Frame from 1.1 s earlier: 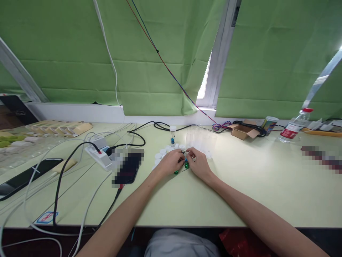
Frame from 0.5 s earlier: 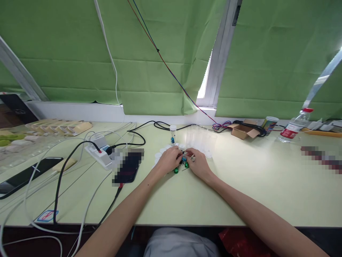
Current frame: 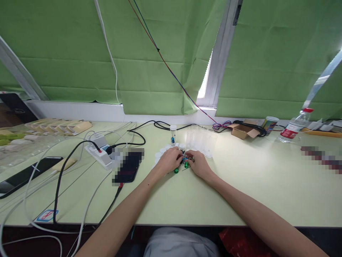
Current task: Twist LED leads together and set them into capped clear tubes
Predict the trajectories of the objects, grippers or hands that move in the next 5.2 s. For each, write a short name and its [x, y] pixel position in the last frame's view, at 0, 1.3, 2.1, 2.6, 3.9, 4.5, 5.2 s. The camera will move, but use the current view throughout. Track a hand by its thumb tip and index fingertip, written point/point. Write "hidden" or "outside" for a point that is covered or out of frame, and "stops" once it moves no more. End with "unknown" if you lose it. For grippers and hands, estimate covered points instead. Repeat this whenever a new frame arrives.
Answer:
left hand: [183, 156]/[182, 162] [185, 156]/[180, 162] [181, 150]/[180, 156] [180, 146]/[179, 153] [180, 147]/[179, 155] [177, 146]/[178, 153] [183, 151]/[182, 157]
right hand: [187, 160]/[184, 156] [189, 155]/[186, 154] [190, 156]/[184, 151] [190, 155]/[183, 151] [189, 156]/[184, 155] [190, 155]/[186, 151] [192, 149]/[188, 150]

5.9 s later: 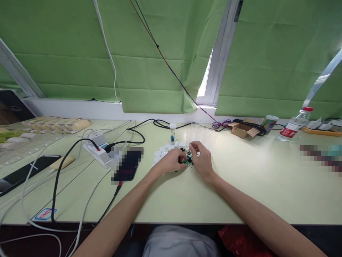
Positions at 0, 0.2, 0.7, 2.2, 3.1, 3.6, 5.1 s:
green LED with wire leads: [186, 163] [186, 163] [185, 159] [185, 155] stops
left hand: [187, 165]/[187, 165] [188, 165]/[187, 166] [187, 161]/[185, 162] [188, 157]/[190, 158] [189, 155]/[190, 156] [189, 155]/[189, 156] [189, 148]/[188, 155]
right hand: [193, 147]/[190, 147] [192, 147]/[189, 147] [194, 146]/[191, 147] [198, 145]/[195, 144] [198, 145]/[196, 144] [195, 145]/[192, 141] [191, 147]/[189, 136]

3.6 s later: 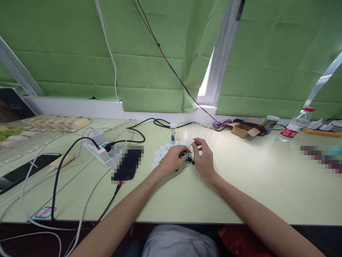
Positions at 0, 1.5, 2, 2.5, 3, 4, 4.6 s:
green LED with wire leads: [184, 152] [184, 155] [182, 155] [176, 150] stops
left hand: [190, 154]/[189, 156] [189, 147]/[188, 154] [188, 147]/[188, 153] [180, 138]/[180, 146] stops
right hand: [196, 145]/[193, 141] [191, 147]/[189, 136] [190, 147]/[188, 135] [192, 146]/[192, 139] [186, 154]/[184, 155] [172, 172]/[167, 172] [171, 172]/[168, 173]

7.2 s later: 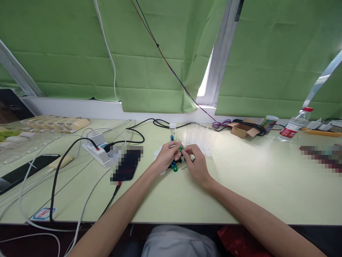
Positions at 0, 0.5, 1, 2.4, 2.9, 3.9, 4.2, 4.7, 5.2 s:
green LED with wire leads: [181, 148] [181, 148] [181, 150] [185, 154] [185, 156] [185, 156] [185, 156] [184, 153] [183, 152]
left hand: [183, 142]/[181, 148] [183, 141]/[185, 147] [185, 142]/[183, 148] [188, 147]/[188, 154] [188, 149]/[189, 155] [188, 149]/[189, 155] [189, 149]/[189, 154] [187, 146]/[186, 153] [187, 147]/[185, 153]

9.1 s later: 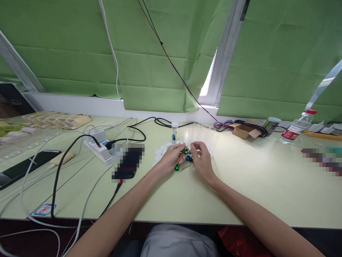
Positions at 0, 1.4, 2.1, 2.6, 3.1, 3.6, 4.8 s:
right hand: [193, 146]/[191, 147] [186, 160]/[183, 163] [186, 160]/[184, 163] [185, 160]/[184, 162] [185, 159]/[183, 162] [187, 152]/[186, 157] [195, 146]/[193, 149]

